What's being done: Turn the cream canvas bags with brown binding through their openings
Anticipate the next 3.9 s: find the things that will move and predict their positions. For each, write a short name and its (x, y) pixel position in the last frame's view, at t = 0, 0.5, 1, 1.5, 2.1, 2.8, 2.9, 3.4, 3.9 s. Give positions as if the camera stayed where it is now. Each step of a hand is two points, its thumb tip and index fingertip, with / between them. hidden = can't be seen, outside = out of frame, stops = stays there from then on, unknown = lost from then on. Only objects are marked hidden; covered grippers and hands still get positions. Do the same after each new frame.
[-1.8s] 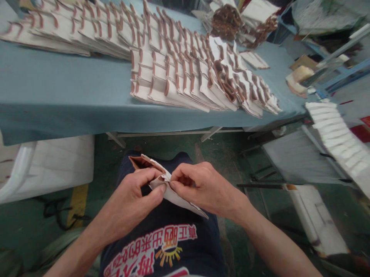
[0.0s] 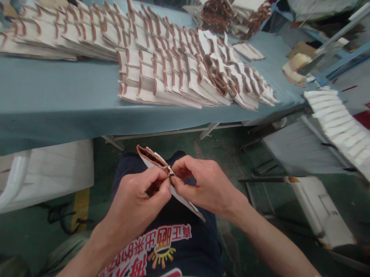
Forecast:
cream canvas bag with brown binding: (169, 178) (170, 182) (167, 183) (165, 182) (168, 185) (169, 190) (169, 193) (171, 202) (141, 195)
left hand: (164, 181)/(168, 192) (165, 183)/(164, 194) (161, 180)/(160, 187) (161, 180)/(158, 182) (169, 182)/(170, 191) (171, 187)/(169, 199) (169, 188)/(168, 200) (170, 190)/(170, 206) (145, 187)/(142, 202)
right hand: (175, 178)/(173, 180) (174, 178)/(177, 183) (170, 179)/(171, 185) (175, 180)/(174, 189) (175, 181)/(175, 183) (170, 187)/(177, 190) (170, 186)/(176, 191) (178, 170)/(175, 178) (148, 198)/(155, 200)

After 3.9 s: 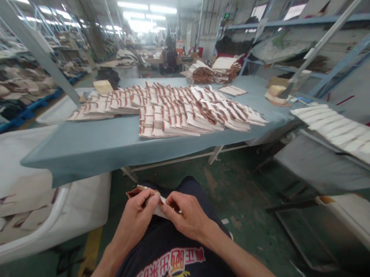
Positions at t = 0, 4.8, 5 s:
cream canvas bag with brown binding: (157, 205) (222, 105) (227, 104)
left hand: (160, 194)/(158, 209) (218, 99)/(219, 110) (219, 97)/(217, 108)
right hand: (162, 209)/(168, 212) (222, 79)/(217, 91) (229, 77)/(223, 90)

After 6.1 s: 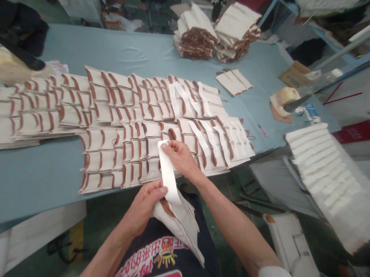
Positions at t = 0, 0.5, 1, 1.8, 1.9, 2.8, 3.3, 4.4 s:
cream canvas bag with brown binding: (175, 219) (178, 203) (175, 201) (177, 212) (177, 212) (167, 194) (163, 198) (153, 208)
white strip: (169, 181) (165, 169) (165, 173) (172, 180) (170, 175) (160, 159) (158, 160) (162, 165)
white strip: hidden hidden hidden (181, 159) (182, 151) (177, 143) (175, 139) (171, 159)
left hand: (171, 188)/(169, 197) (174, 176)/(169, 184) (167, 177)/(170, 191) (174, 190)/(168, 200) (173, 189)/(167, 200) (162, 170)/(161, 181) (163, 180)/(161, 194) (173, 210)/(167, 209)
right hand: (161, 140)/(164, 150) (166, 176)/(169, 179) (173, 174)/(180, 187) (188, 145)/(190, 158) (186, 131)/(191, 141) unknown

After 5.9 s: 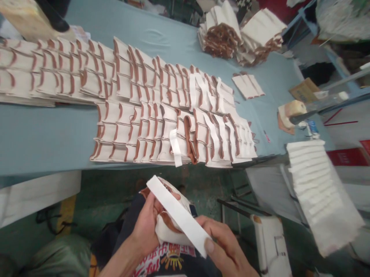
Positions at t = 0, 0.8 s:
cream canvas bag with brown binding: (169, 223) (200, 196)
white strip: (178, 215) (217, 210)
left hand: (159, 184)/(180, 203) (230, 221)/(231, 235)
right hand: (205, 245)/(195, 242) (243, 213)/(234, 207)

